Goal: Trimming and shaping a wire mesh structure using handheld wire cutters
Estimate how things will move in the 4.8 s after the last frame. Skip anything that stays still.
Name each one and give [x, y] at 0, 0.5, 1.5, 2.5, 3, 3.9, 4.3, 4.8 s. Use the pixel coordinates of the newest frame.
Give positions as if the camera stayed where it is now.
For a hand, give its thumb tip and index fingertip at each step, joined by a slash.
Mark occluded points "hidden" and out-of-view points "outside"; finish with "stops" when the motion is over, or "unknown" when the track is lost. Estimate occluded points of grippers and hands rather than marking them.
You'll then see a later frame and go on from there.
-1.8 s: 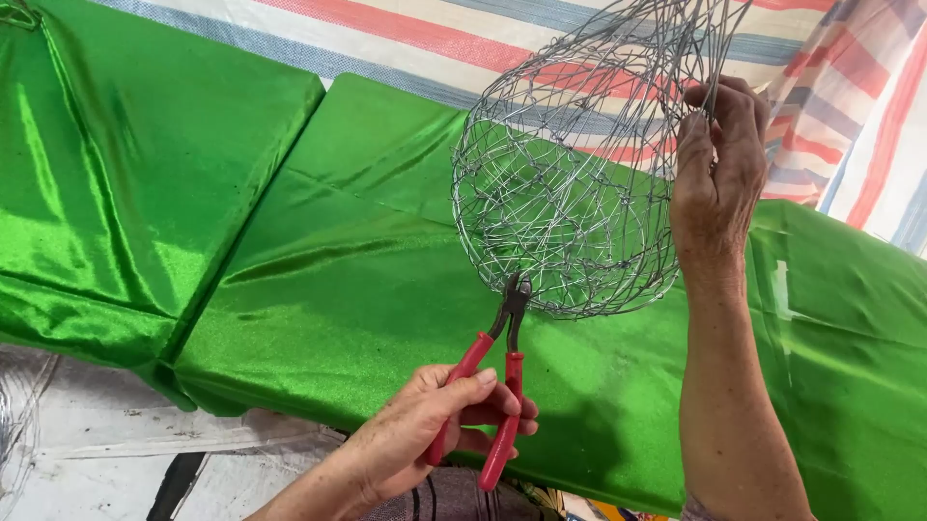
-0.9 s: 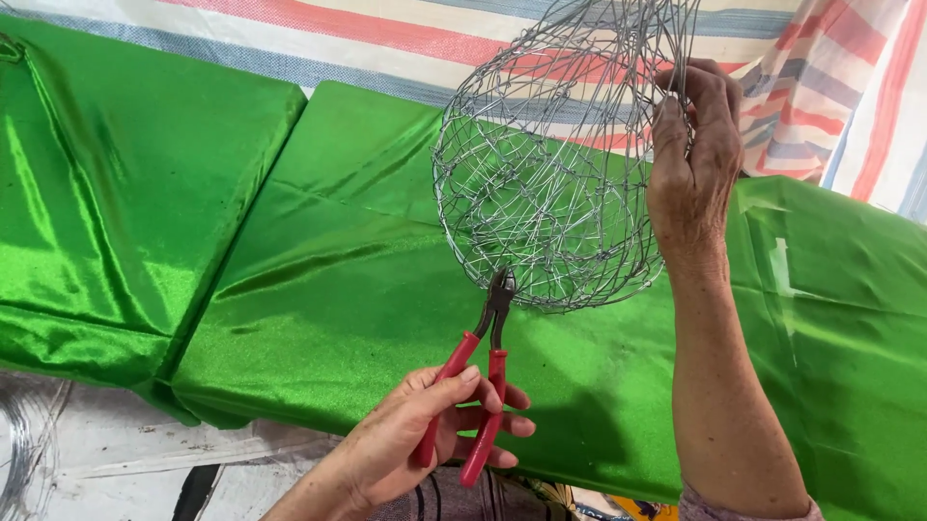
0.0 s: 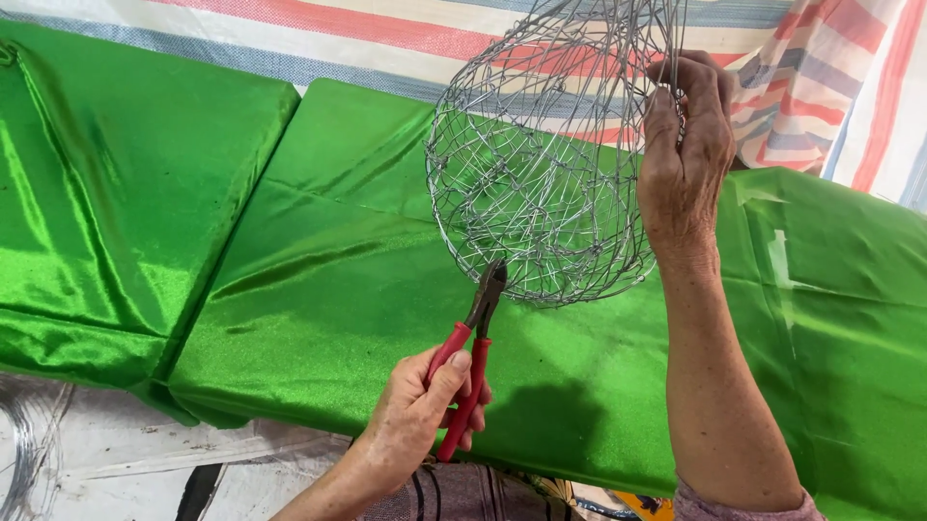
red-handled wire cutters: [466, 347] [470, 352] [466, 347] [451, 377] [454, 352] [473, 359] stops
left hand: [465, 357]/[469, 392] [462, 362]/[476, 405] [462, 353]/[467, 399] [447, 383]/[483, 399] [449, 355]/[444, 400] [460, 364]/[477, 406] [462, 369]/[472, 415] [466, 366]/[489, 416]

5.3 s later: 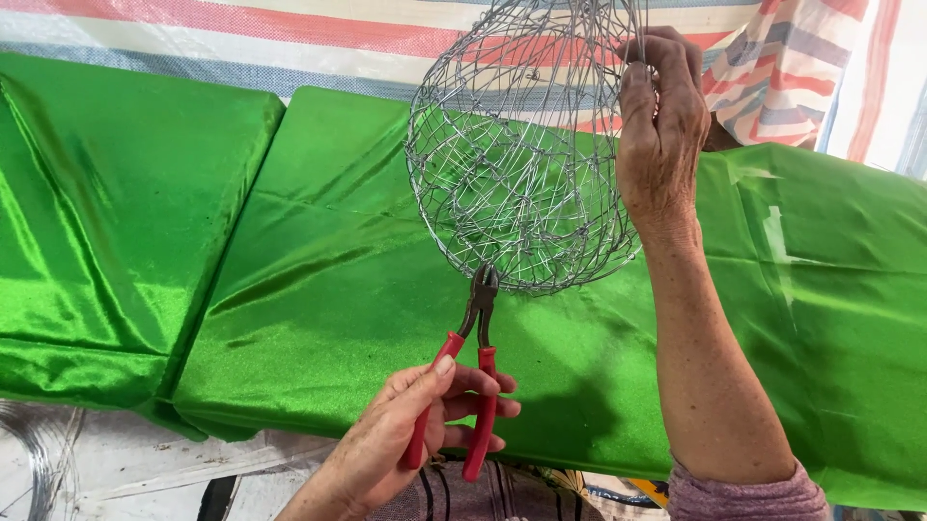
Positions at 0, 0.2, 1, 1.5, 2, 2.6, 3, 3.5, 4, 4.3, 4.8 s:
woven wire mesh basket: [526, 149] [527, 148] [524, 146] [523, 147] [524, 146] [541, 145] stops
red-handled wire cutters: [466, 357] [468, 351] [466, 337] [466, 331] [470, 361] [437, 358] [507, 373] [592, 403] [564, 380] [557, 364] [566, 363]
left hand: [451, 359]/[494, 393] [453, 351]/[494, 385] [462, 342]/[485, 377] [468, 351]/[481, 374] [465, 374]/[485, 412] [439, 382]/[465, 386] [490, 387]/[526, 378] [527, 204]/[490, 137] [566, 118]/[526, 36] [548, 114]/[522, 39] [545, 123]/[519, 40]
right hand: [637, 71]/[621, 54] [637, 68]/[622, 53] [637, 71]/[623, 52] [640, 70]/[620, 57] [638, 64]/[621, 51] [489, 416]/[481, 406] [495, 414]/[482, 394] [591, 436]/[573, 408] [569, 407]/[551, 392] [561, 389]/[543, 379] [580, 380]/[559, 378]

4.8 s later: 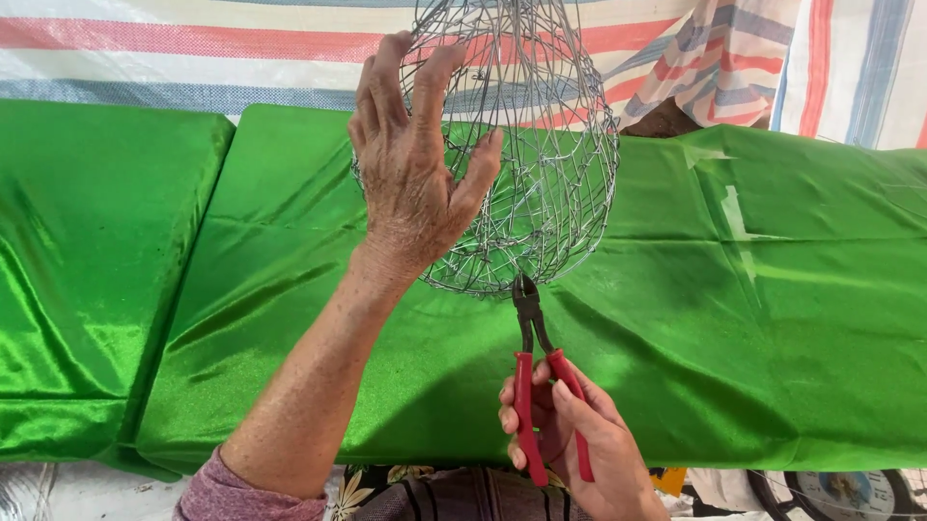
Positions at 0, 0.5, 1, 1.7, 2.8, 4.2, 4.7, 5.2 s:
red-handled wire cutters: [540, 369] [539, 369] [556, 362] [587, 383] [612, 231] [667, 146] [586, 345] [516, 368]
left hand: [494, 131]/[457, 51] [493, 130]/[457, 52] [492, 129]/[459, 54] [488, 119]/[456, 48] [355, 93]/[379, 101] [390, 185]/[387, 193] [394, 199]/[340, 157] [445, 149]/[404, 84]
right hand: [555, 384]/[534, 384] [541, 399]/[524, 388] [563, 389]/[550, 385] [595, 413]/[577, 403] [603, 241]/[613, 228] [651, 154]/[661, 145] [595, 381]/[571, 368] [529, 399]/[498, 379]

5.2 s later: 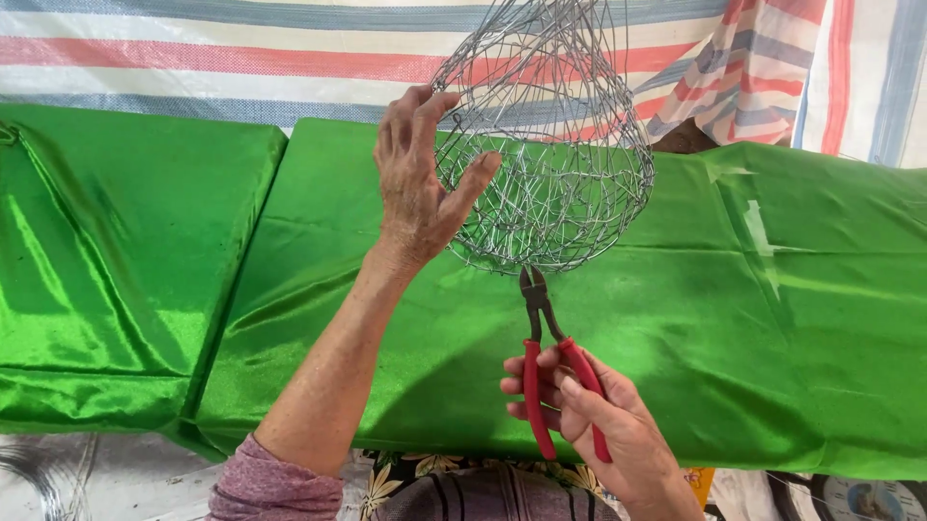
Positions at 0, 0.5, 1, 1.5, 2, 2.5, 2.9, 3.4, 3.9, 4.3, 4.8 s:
red-handled wire cutters: [552, 355] [529, 350] [528, 338] [531, 311] [545, 309] [554, 337] [560, 338] [564, 320] [560, 315] [551, 325] [564, 330]
left hand: [492, 157]/[457, 101] [499, 178]/[448, 92] [499, 175]/[449, 98] [506, 187]/[452, 104] [505, 184]/[453, 103] [505, 183]/[454, 104] [504, 185]/[453, 108] [501, 186]/[451, 108] [502, 190]/[450, 112] [503, 195]/[448, 118] [510, 197]/[453, 120]
right hand: [563, 382]/[535, 364] [536, 369]/[514, 357] [540, 364]/[513, 345] [540, 333]/[519, 317] [549, 328]/[536, 321] [574, 358]/[547, 338] [572, 364]/[548, 348] [560, 357]/[546, 333] [557, 350]/[542, 327] [556, 343]/[538, 343] [572, 352]/[548, 347]

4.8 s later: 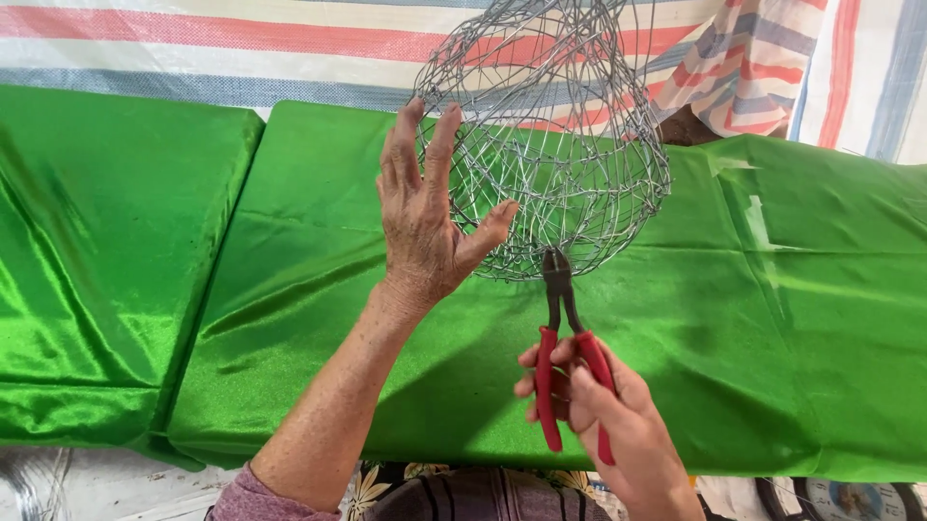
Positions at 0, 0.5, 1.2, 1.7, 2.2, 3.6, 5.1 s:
woven wire mesh basket: [543, 143] [541, 145] [537, 141] [536, 142] [538, 143] [523, 137] [531, 144]
red-handled wire cutters: [568, 347] [554, 369] [536, 336] [537, 318] [538, 324] [537, 293] [527, 299]
left hand: [512, 200]/[449, 114] [501, 196]/[449, 107] [474, 187]/[426, 105] [471, 196]/[439, 134] [474, 199]/[441, 133] [444, 231]/[421, 205] [440, 221]/[418, 137]
right hand: [576, 373]/[550, 365] [560, 399]/[538, 389] [556, 361]/[527, 348] [569, 339]/[533, 326] [569, 345]/[534, 330] [554, 310]/[514, 288] [536, 331]/[524, 315]

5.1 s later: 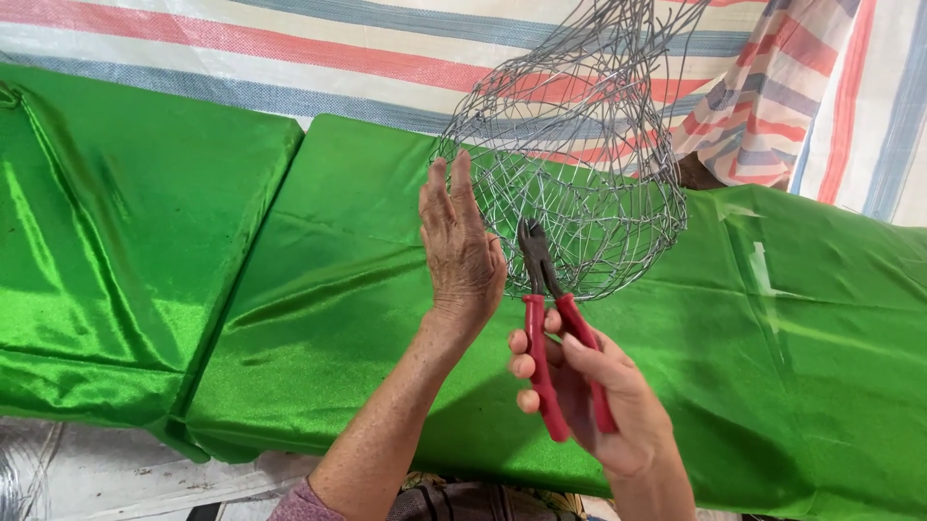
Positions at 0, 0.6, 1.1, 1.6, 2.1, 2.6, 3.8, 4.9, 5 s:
woven wire mesh basket: [562, 175] [570, 173] [564, 175] [568, 174] [570, 175] [567, 175] [559, 175] [568, 193] [566, 195]
red-handled wire cutters: [553, 316] [560, 330] [558, 323] [566, 322] [568, 319] [564, 320] [669, 258] [678, 188] [672, 191]
left hand: [468, 238]/[460, 159] [478, 231]/[465, 158] [477, 234]/[461, 161] [477, 237]/[465, 161] [476, 238]/[467, 160] [482, 237]/[465, 160] [420, 98]/[455, 123] [455, 198]/[442, 209] [458, 205]/[443, 214]
right hand: [560, 346]/[549, 330] [581, 359]/[553, 340] [578, 352]/[556, 332] [582, 351]/[563, 332] [583, 344]/[566, 331] [572, 341]/[558, 336] [668, 262]/[657, 259] [663, 194]/[662, 188] [661, 195]/[652, 187]

